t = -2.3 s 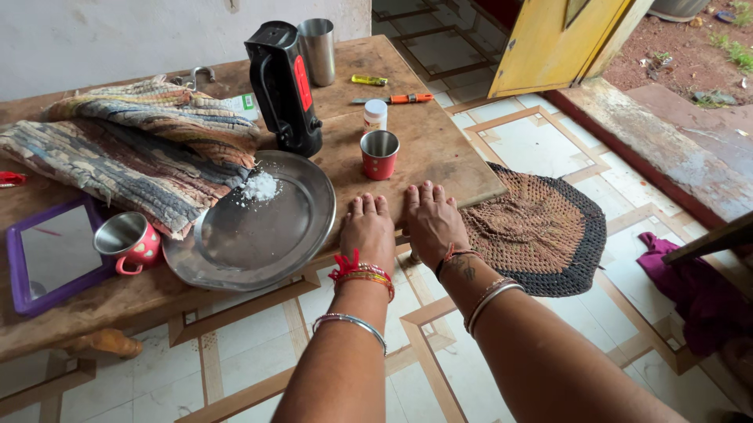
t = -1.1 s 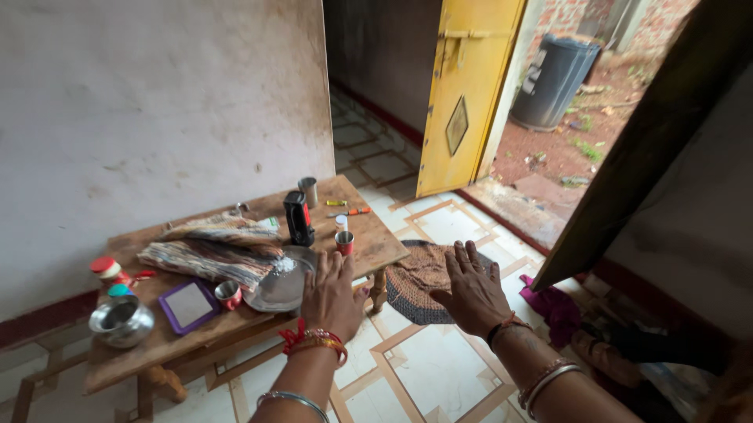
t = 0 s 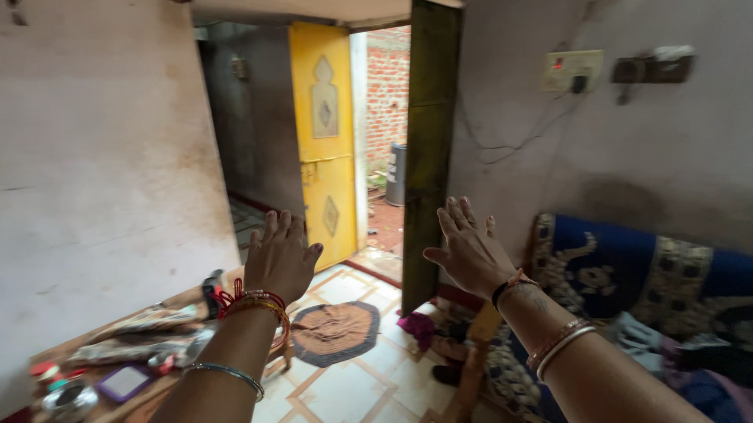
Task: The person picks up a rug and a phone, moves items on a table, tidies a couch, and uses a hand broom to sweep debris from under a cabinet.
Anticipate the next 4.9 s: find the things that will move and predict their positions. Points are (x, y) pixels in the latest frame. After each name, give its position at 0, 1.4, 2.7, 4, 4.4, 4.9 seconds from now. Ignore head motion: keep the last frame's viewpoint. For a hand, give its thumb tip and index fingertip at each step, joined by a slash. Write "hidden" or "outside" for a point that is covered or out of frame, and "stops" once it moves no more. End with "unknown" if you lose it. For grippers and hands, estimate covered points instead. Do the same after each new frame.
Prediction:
left hand: (318, 245)/(296, 215) (675, 285)/(668, 249) (634, 273)/(619, 241) (551, 223)/(552, 209) (554, 223)/(559, 210) (570, 229)/(586, 218)
right hand: (425, 253)/(443, 208) outside outside (618, 245)/(646, 229) (621, 248)/(655, 234) (626, 266)/(668, 259)

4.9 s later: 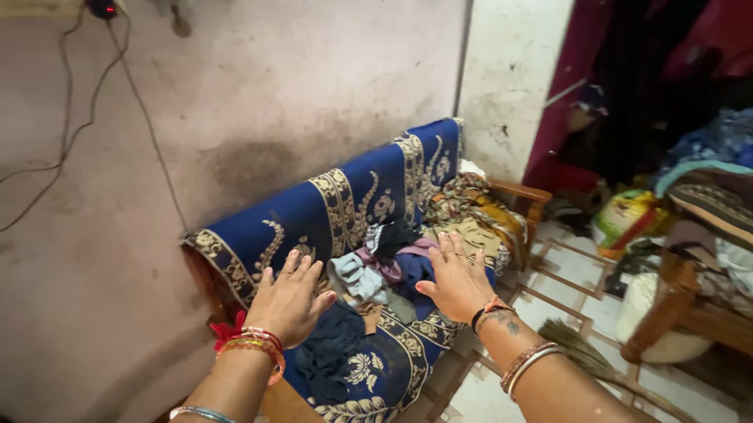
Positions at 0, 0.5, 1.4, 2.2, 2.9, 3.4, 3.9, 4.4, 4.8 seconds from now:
wooden sofa with blue patterned cover: (371, 264) (371, 264) (371, 264) (381, 320) (394, 313) (389, 322) (386, 333) (378, 330) (373, 336)
left hand: (331, 294)/(315, 260) (351, 318)/(344, 284) (359, 421)/(363, 379) outside (388, 413)/(382, 416) (384, 422)/(379, 422) outside (366, 419)/(362, 422) (366, 418)/(357, 421)
right hand: (419, 286)/(433, 251) (418, 324)/(440, 298) outside outside outside outside outside outside outside

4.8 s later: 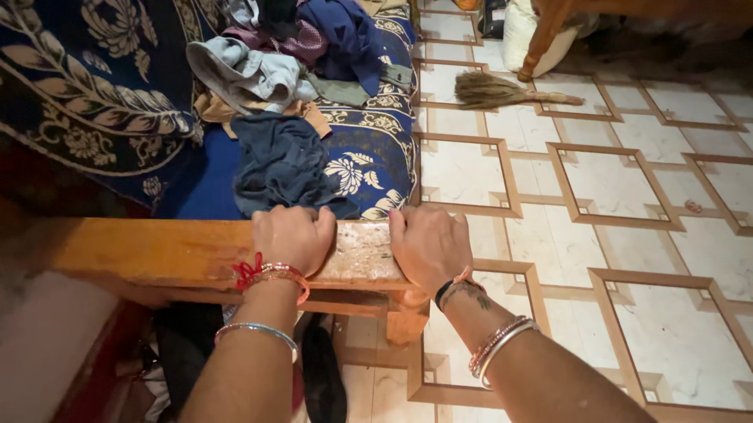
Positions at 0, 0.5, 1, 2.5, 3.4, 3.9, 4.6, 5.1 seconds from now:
wooden sofa with blue patterned cover: (247, 118) (240, 104) (255, 97) (251, 121) (253, 144) (285, 27) stops
left hand: (326, 208)/(312, 229) (310, 200)/(291, 222) (295, 184)/(281, 201) (311, 253)/(306, 251) (324, 279)/(309, 298) (434, 237)/(390, 191) outside outside
right hand: (393, 210)/(402, 228) (383, 201)/(393, 222) (375, 198)/(388, 215) (402, 263)/(418, 266) (402, 300)/(414, 302) (578, 281)/(605, 220) outside outside

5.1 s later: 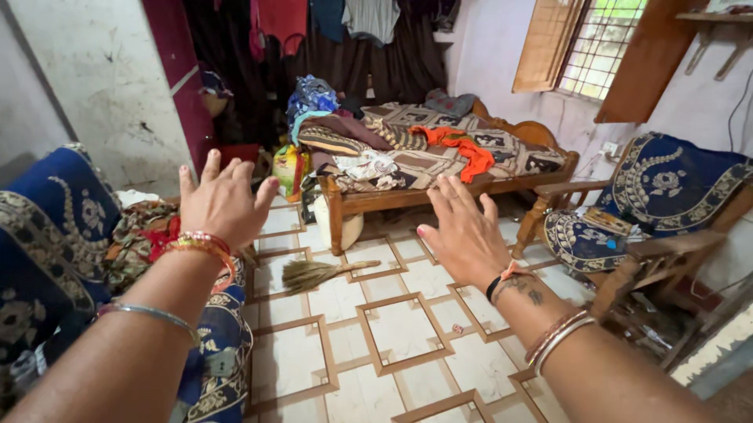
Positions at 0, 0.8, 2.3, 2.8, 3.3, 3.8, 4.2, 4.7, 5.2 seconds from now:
wooden sofa with blue patterned cover: (106, 294) (106, 294) (106, 294) (106, 294) (106, 294) (106, 294) (106, 294) (111, 252) (138, 245)
left hand: (272, 182)/(245, 164) (322, 125)/(301, 118) (223, 124)/(205, 123) (208, 127)/(190, 124) (179, 143)/(170, 137) (170, 168)/(160, 164) (172, 200)/(164, 199) (176, 200)/(171, 205) (200, 198)/(195, 203)
right hand: (422, 231)/(434, 190) (436, 159)/(439, 132) (293, 119)/(289, 103) (254, 118)/(250, 107) (214, 132)/(212, 125) (190, 172)/(191, 168) (179, 199)/(181, 201) (179, 200)/(186, 208) (205, 196)/(212, 203)

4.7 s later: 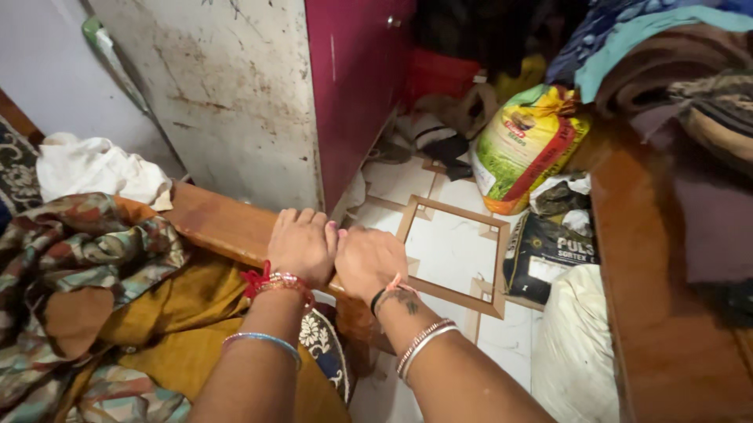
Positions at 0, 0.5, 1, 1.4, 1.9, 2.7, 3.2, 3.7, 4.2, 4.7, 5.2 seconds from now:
straw hand broom: outside outside outside outside outside outside outside outside outside outside (701, 235)
wooden sofa with blue patterned cover: (129, 329) (178, 349) (228, 350) (227, 360) (161, 279) stops
left hand: (335, 225)/(326, 227) (389, 244)/(375, 243) (427, 273)/(411, 269) (411, 275)/(396, 273) (447, 289)/(441, 271) outside outside outside outside outside (682, 58)/(628, 17)
right hand: (340, 232)/(350, 250) (400, 255)/(410, 268) (438, 284)/(446, 295) (422, 290)/(427, 300) (460, 294)/(456, 277) outside outside outside outside outside outside

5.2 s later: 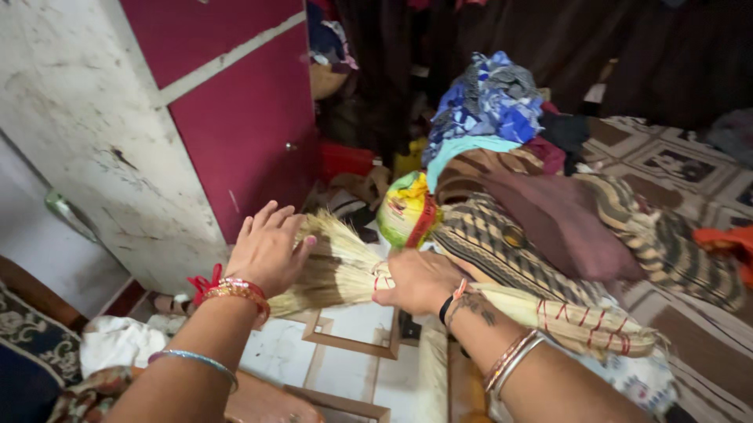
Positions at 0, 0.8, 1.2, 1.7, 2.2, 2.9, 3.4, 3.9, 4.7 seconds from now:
straw hand broom: (435, 291) (397, 230) (359, 241) (345, 240) (356, 240) (368, 233) (330, 278) (359, 246) (363, 235)
left hand: (310, 240)/(300, 216) (283, 199)/(275, 183) (286, 207)/(279, 193) (287, 226)/(279, 206) (290, 233)/(288, 214) (327, 228)/(321, 211) (332, 220)/(330, 205) (330, 223)/(329, 208) (319, 230)/(323, 215)
right hand: (379, 299)/(400, 278) (393, 263)/(393, 249) (376, 272)/(381, 267) (354, 273)/(360, 273) (353, 268)/(355, 271) (364, 261)/(370, 268) (332, 319)/(331, 323) (355, 287)/(357, 290) (361, 258)/(368, 260)

